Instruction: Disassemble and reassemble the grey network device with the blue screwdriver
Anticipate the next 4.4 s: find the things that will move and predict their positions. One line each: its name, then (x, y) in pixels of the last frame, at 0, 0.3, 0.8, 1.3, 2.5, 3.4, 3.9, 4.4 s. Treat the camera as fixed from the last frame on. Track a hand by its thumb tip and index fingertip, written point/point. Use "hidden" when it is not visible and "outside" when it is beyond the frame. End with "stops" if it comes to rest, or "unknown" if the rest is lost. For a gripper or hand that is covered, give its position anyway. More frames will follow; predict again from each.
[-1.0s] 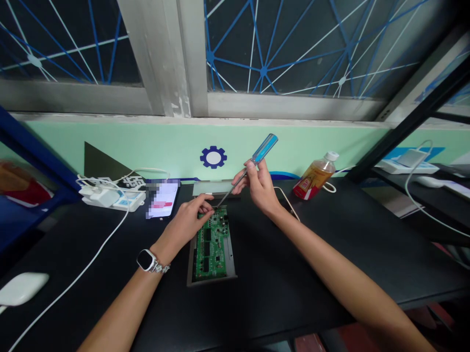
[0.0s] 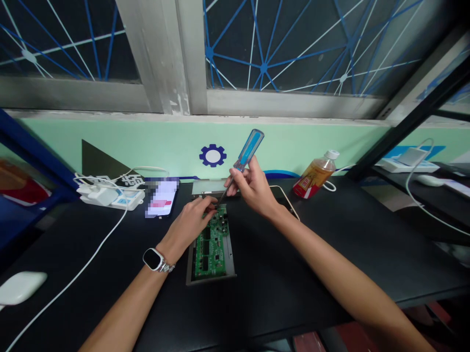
blue-handled screwdriver: (239, 166) (232, 164) (222, 171) (222, 173) (220, 174) (224, 176) (220, 174) (219, 174)
left hand: (213, 211)/(219, 203) (220, 207)/(223, 202) (221, 204)/(223, 205) (221, 205)/(222, 206) (225, 201)/(225, 192) (224, 199)/(228, 201) (228, 200)/(223, 194) (225, 198)/(223, 199)
right hand: (232, 171)/(236, 171) (222, 169)/(230, 168) (216, 177)/(222, 174) (215, 178)/(219, 174) (218, 187)/(219, 188) (219, 188)/(212, 185) (217, 187)/(221, 189) (212, 188)/(218, 186)

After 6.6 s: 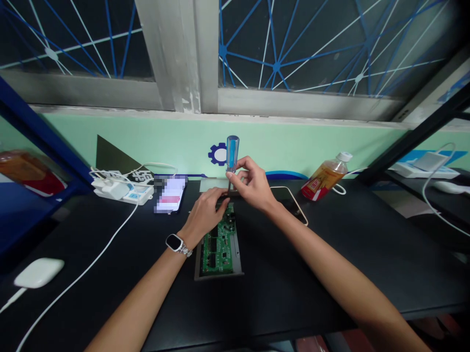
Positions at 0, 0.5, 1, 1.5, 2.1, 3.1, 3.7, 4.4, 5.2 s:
blue-handled screwdriver: (231, 172) (236, 171) (247, 163) (261, 163) (260, 163) (264, 161) (231, 172) (227, 172) (226, 172)
grey network device base with green circuit board: (219, 241) (219, 241) (219, 241) (219, 241) (219, 241) (219, 241) (240, 240) stops
left hand: (227, 199)/(231, 195) (187, 210)/(188, 209) (197, 207)/(197, 210) (214, 196)/(214, 195) (211, 197)/(212, 193) (207, 205)/(216, 198) (217, 208)/(227, 203) (217, 208)/(227, 205) (226, 200)/(229, 197)
right hand: (228, 175)/(235, 172) (231, 175)/(240, 172) (240, 165)/(246, 166) (254, 156)/(261, 157) (254, 157)/(259, 160) (256, 154)/(260, 152) (222, 176)/(228, 169) (218, 178)/(225, 174) (222, 187)/(221, 182)

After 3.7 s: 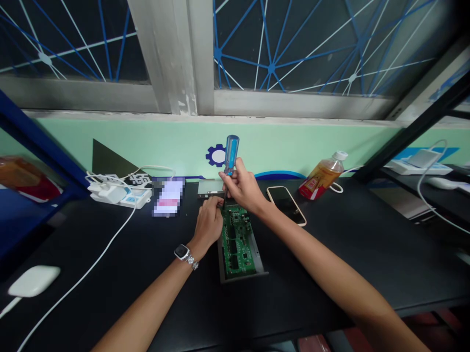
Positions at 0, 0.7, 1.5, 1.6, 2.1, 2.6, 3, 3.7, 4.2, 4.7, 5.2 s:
left hand: (216, 209)/(226, 205) (216, 210)/(225, 206) (225, 201)/(228, 198) (224, 201)/(228, 198) (228, 200)/(223, 196) (228, 199)/(225, 201) (224, 200)/(230, 199) (230, 201)/(223, 203) (226, 199)/(231, 199) stops
right hand: (220, 177)/(226, 171) (216, 180)/(223, 176) (220, 189)/(219, 184) (223, 189)/(217, 187) (220, 188)/(224, 189) (216, 189)/(226, 186) (224, 188)/(216, 188) (218, 186)/(228, 188) (221, 186)/(219, 190) (217, 185)/(222, 183) (222, 179)/(226, 176)

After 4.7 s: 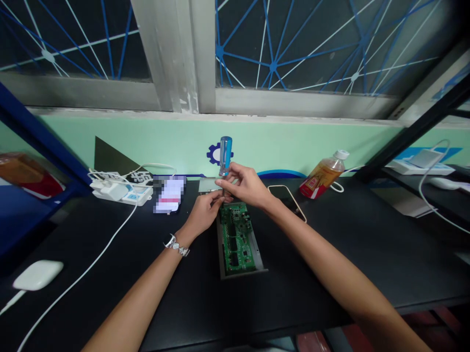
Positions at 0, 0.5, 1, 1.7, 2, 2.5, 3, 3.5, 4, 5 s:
blue-handled screwdriver: (224, 173) (223, 171) (221, 169) hidden (271, 223) (283, 255) stops
grey network device base with green circuit board: (239, 240) (239, 240) (239, 239) (240, 239) (239, 239) (234, 239) (228, 232) (223, 227) (220, 214) (221, 219)
grey metal device cover: (209, 185) (209, 185) (209, 185) (209, 185) (209, 185) (209, 185) (220, 183) (261, 177) (240, 203) (240, 208)
left hand: (226, 197)/(233, 198) (226, 199)/(232, 195) (222, 216)/(226, 197) (224, 215)/(222, 198) (224, 223)/(216, 216) (218, 223)/(211, 223) (212, 216)/(207, 220) (212, 208)/(201, 196) (214, 201)/(207, 188) (217, 203)/(209, 189)
right hand: (218, 183)/(223, 181) (223, 176)/(227, 174) (221, 176)/(229, 177) (252, 157)/(262, 162) (261, 209)/(273, 213) (249, 208)/(261, 205) (234, 191)/(234, 185) (277, 180)/(267, 183) (257, 200)/(247, 202) (254, 204)/(251, 216)

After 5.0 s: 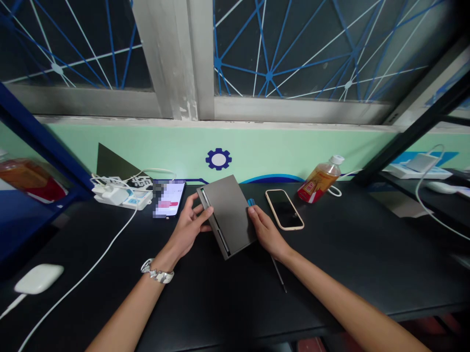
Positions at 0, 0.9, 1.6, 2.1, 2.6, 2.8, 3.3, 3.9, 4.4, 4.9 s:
grey network device base with green circuit board: (217, 224) (217, 222) (216, 224) (215, 225) (213, 228) (213, 229) (211, 230) (209, 232) (227, 227) (221, 209)
grey metal device cover: (231, 214) (232, 212) (231, 215) (231, 217) (231, 220) (231, 221) (229, 223) (228, 224) (228, 225) (220, 200)
left hand: (214, 208)/(207, 194) (214, 209)/(207, 192) (214, 209)/(207, 193) (216, 211)/(207, 194) (218, 214)/(208, 194) (217, 211)/(209, 193) (217, 211)/(210, 192) (217, 211)/(211, 192) (220, 212)/(217, 195) (238, 230)/(220, 198)
right hand: (250, 209)/(248, 220) (253, 207)/(252, 218) (248, 213)/(247, 221) (247, 214)/(247, 222) (243, 218)/(249, 226) (242, 219)/(249, 227) unknown

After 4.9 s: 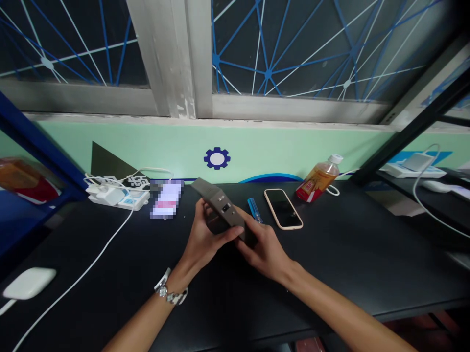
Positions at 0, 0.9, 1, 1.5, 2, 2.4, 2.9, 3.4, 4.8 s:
blue-handled screwdriver: (256, 212) (256, 212) (256, 212) (256, 212) (256, 212) (256, 212) (264, 235) (270, 205) (282, 205)
grey network device base with green circuit board: (220, 209) (225, 214) (222, 218) (221, 223) (216, 219) (216, 220) (222, 219) stops
left hand: (237, 230)/(218, 198) (194, 219)/(212, 198) (177, 202)/(204, 190) (219, 246)/(220, 198) (209, 231)/(209, 199) (179, 218)/(182, 215) (187, 209)/(188, 212) (218, 213)/(218, 214) (219, 212)/(219, 211)
right hand: (237, 242)/(231, 206) (240, 255)/(253, 191) (241, 256)/(252, 191) (240, 247)/(228, 193) (234, 238)/(221, 196) (235, 230)/(231, 202) (256, 226)/(268, 231) (265, 205)/(269, 210) (270, 204)/(269, 206)

